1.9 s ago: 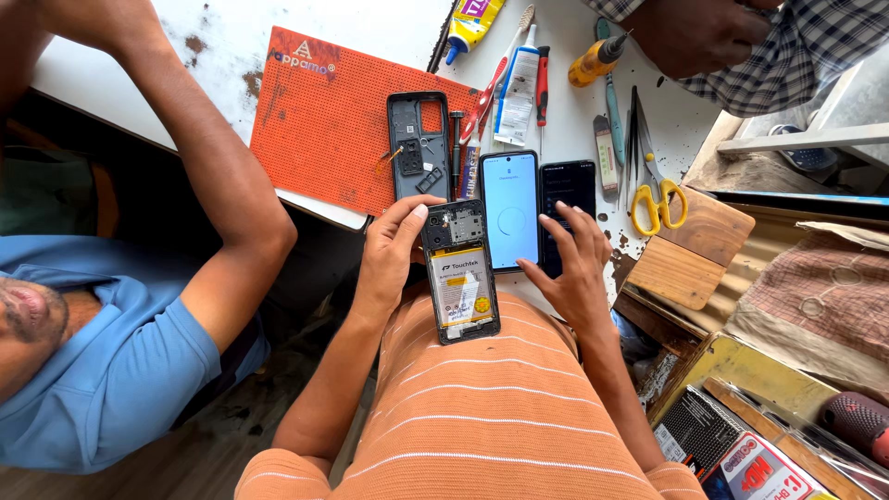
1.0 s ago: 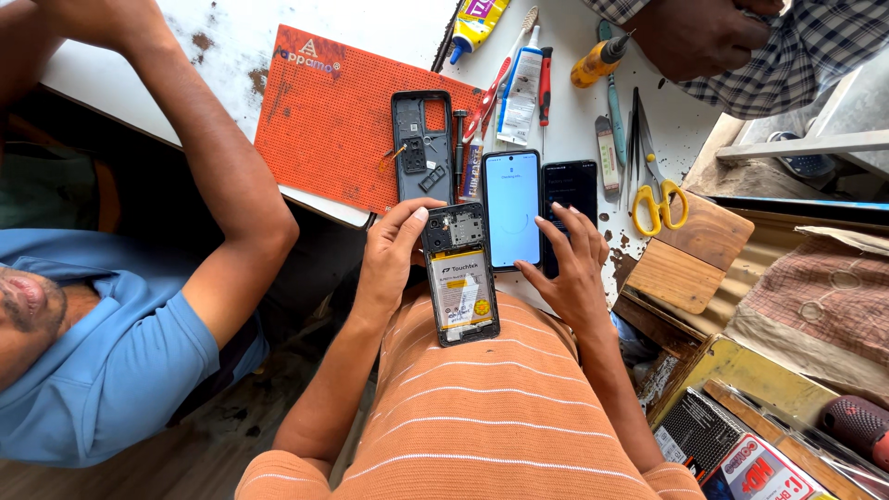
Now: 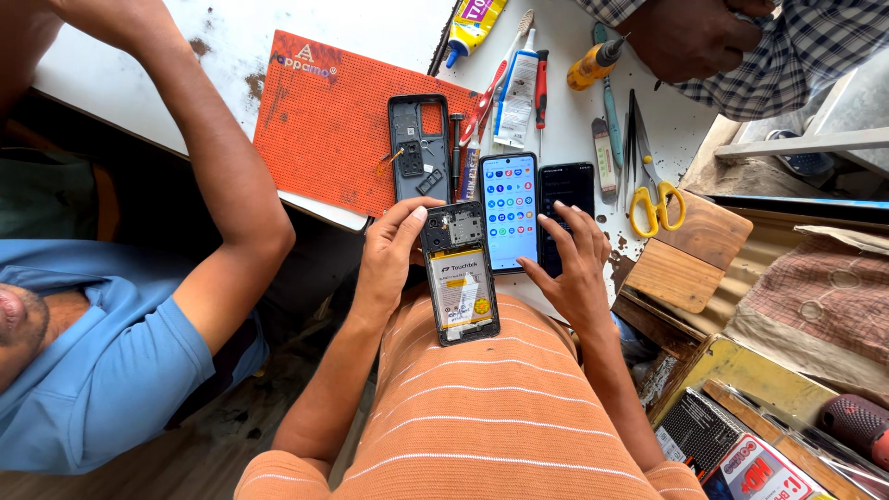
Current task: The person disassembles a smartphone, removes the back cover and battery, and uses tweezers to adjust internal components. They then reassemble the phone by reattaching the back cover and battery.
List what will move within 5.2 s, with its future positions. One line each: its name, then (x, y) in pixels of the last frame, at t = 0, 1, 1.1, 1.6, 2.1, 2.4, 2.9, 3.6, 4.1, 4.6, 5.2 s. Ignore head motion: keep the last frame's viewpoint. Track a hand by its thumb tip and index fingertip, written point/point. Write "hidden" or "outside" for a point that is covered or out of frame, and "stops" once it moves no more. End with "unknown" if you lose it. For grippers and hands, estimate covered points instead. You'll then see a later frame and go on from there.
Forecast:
opened smartphone with exposed battery: (460, 274) (459, 287) (461, 289) (464, 286) (477, 276) (455, 256) (457, 246) (454, 241) (455, 243) (462, 239) (478, 225)
left hand: (422, 211)/(443, 207) (423, 222)/(443, 217) (429, 226)/(447, 218) (438, 243)/(438, 213) (450, 265)/(457, 240) (424, 252)/(427, 226) (428, 241)/(431, 214) (424, 237)/(426, 211) (426, 240)/(426, 213) (433, 239)/(436, 216) (471, 298)/(440, 209)
right hand: (519, 266)/(542, 220) (469, 212)/(457, 209) (475, 214)/(465, 211) (481, 214)/(473, 214) (512, 211)/(497, 202) (485, 261)/(477, 229) (538, 242)/(535, 223) (596, 230)/(617, 211) (569, 253)/(576, 239) (500, 293)/(497, 256) (510, 280)/(508, 245)

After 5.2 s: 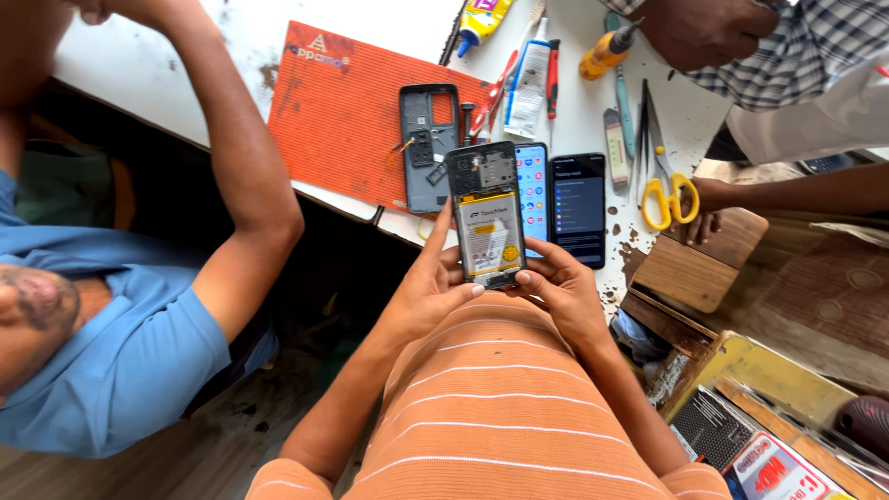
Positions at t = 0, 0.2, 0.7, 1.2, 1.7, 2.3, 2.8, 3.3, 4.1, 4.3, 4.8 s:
opened smartphone with exposed battery: (488, 217) (489, 216) (490, 216) (534, 240) (502, 244) (402, 253) (393, 243) (457, 221) (492, 209) (493, 211) (497, 221)
small thin wooden stick: (401, 146) (401, 146) (401, 146) (401, 146) (401, 146) (421, 156) (438, 164) hidden hidden hidden hidden
left hand: (479, 289)/(449, 200) (479, 286)/(451, 200) (483, 289)/(453, 198) (534, 336)/(514, 214) (491, 247)/(472, 197) (387, 249)/(380, 215) (377, 239)/(375, 205) (440, 216)/(424, 207) (472, 212)/(454, 203) (470, 211)/(454, 204) (477, 230)/(466, 151)
right hand: (519, 273)/(517, 238) (520, 272)/(519, 238) (523, 266)/(520, 239) (552, 244)/(541, 223) (530, 256)/(526, 233) (392, 160)/(394, 144) (442, 172)/(445, 161) (501, 234)/(500, 207) (514, 263)/(521, 219) (515, 263)/(522, 220) (521, 265)/(509, 226)

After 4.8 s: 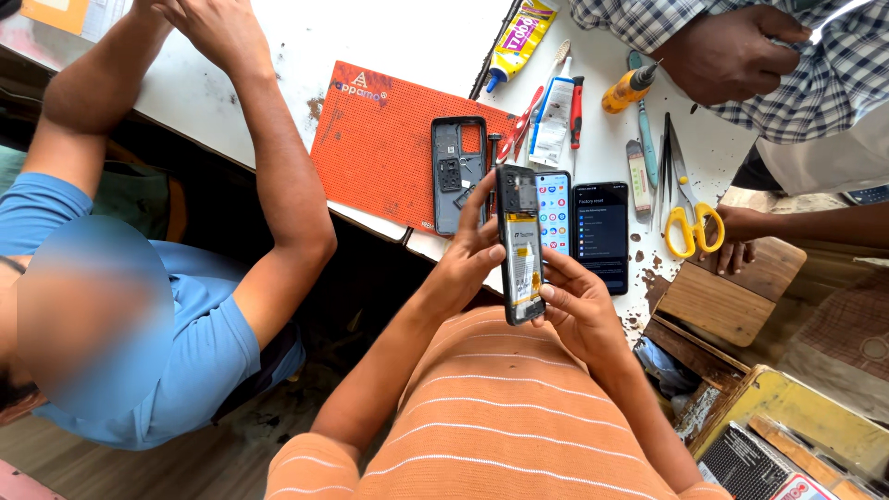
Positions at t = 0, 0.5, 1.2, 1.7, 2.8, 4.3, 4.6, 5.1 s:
opened smartphone with exposed battery: (521, 244) (499, 227) (503, 237) (497, 253) (513, 283) (504, 285) (504, 287) (509, 294)
left hand: (501, 252)/(492, 178) (504, 227)/(456, 159) (513, 237)/(463, 174) (504, 251)/(451, 197) (533, 298)/(500, 211) (521, 297)/(485, 216) (519, 294)/(480, 219) (531, 311)/(496, 220)
right hand: (544, 288)/(532, 250) (542, 297)/(537, 272) (551, 305)/(549, 283) (548, 320)/(545, 298) (614, 301)/(608, 287) (539, 360)/(535, 322) (538, 360)/(534, 322) (538, 344)/(534, 319)

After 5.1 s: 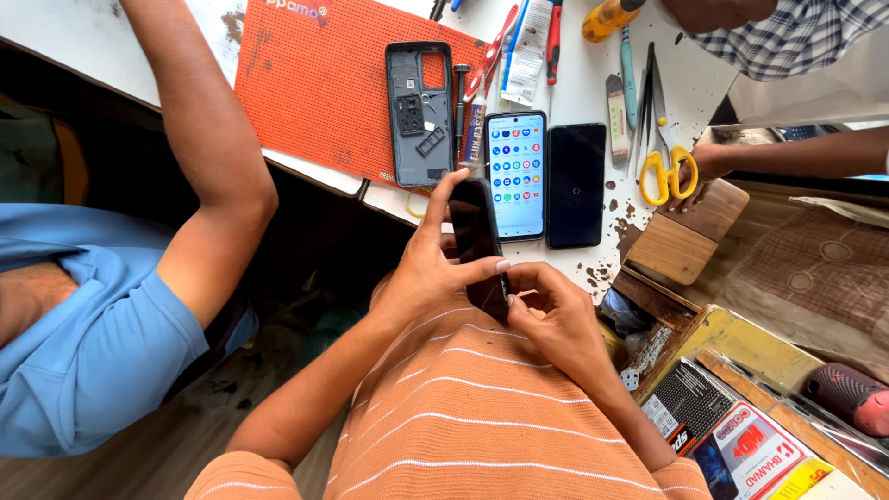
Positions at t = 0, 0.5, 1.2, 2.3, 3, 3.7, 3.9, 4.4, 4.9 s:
opened smartphone with exposed battery: (479, 250) (492, 255) (502, 257) (503, 259) (480, 263) (436, 244) (407, 223) (400, 193) (408, 184)
left hand: (504, 268)/(464, 169) (503, 289)/(485, 177) (524, 299)/(495, 173) (516, 302)/(502, 177) (493, 301)/(475, 178) (442, 277)/(399, 169) (418, 250)/(359, 155) (409, 224)/(352, 121) (415, 213)/(367, 109)
right hand: (510, 301)/(506, 275) (513, 276)/(514, 257) (524, 251)/(522, 240) (532, 214)/(524, 208) (492, 213)/(498, 212) (480, 183)/(470, 183) (507, 191)/(499, 187) (517, 191)/(532, 167) (508, 244)/(552, 228)

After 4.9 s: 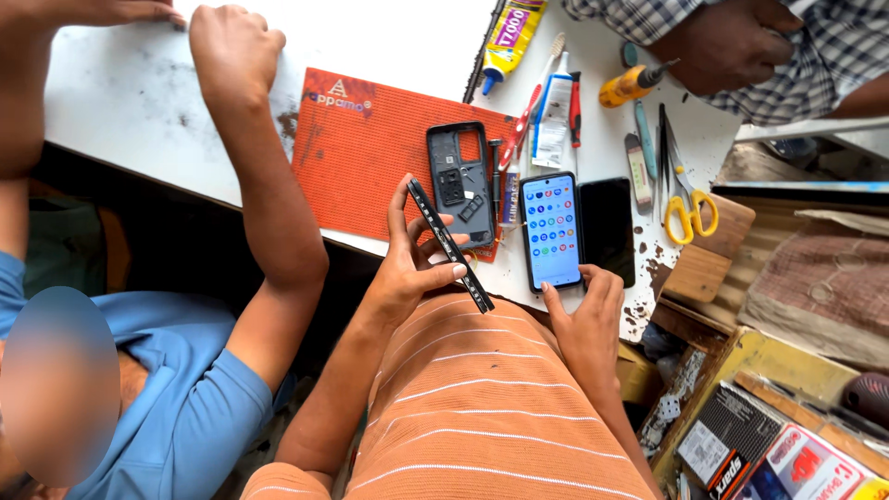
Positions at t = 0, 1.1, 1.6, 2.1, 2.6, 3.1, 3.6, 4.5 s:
opened smartphone with exposed battery: (450, 246) (458, 259) (463, 261) (485, 253) (498, 261) (497, 266) (499, 267) (509, 260)
smartphone with lit screen and colorful case: (551, 232) (543, 230) (548, 229) (692, 387) hidden hidden hidden hidden
left hand: (461, 273)/(405, 180) (467, 288)/(417, 188) (471, 290)/(420, 190) (495, 285)/(448, 181) (507, 292)/(465, 185) (507, 295)/(460, 191) (511, 298)/(463, 193) (521, 291)/(471, 187)
right hand: (543, 289)/(583, 271) (511, 252)/(573, 205) (515, 246)/(581, 198) (698, 411)/(704, 328) (566, 323)/(539, 332) (584, 351)/(574, 341) (583, 380)/(582, 348) (618, 353)/(606, 339)

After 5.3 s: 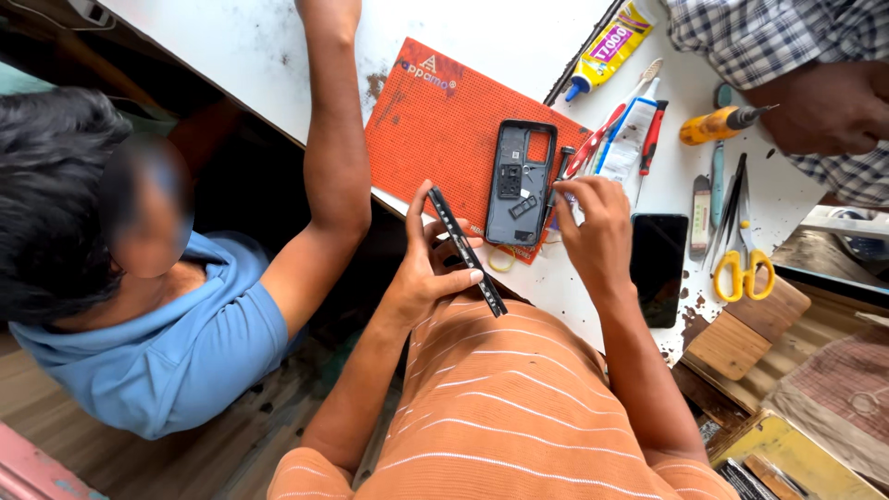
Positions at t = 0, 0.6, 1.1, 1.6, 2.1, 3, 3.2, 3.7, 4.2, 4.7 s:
opened smartphone with exposed battery: (467, 251) (460, 244) (465, 247) (477, 252) (524, 256) (532, 282) (539, 296) (547, 313) (549, 306) (543, 315)
small thin wooden stick: hidden (559, 206) (578, 243) (580, 255) (627, 279) (582, 292) (573, 302) (599, 314) (594, 308) (573, 333)
left hand: (477, 280)/(425, 185) (468, 272)/(416, 180) (475, 276)/(425, 183) (486, 281)/(439, 185) (532, 291)/(494, 181) (533, 301)/(518, 203) (536, 311)/(538, 216) (544, 330)/(567, 240) (548, 321)/(560, 221) (516, 290)/(579, 301)
right hand: (559, 201)/(562, 189) (562, 211)/(568, 189) (588, 250)/(591, 240) (589, 265)/(594, 258) (638, 288)/(637, 281) (588, 295)/(586, 289) (588, 307)/(585, 301) (605, 311)/(611, 306) (601, 307)/(605, 300) (572, 331)/(586, 324)

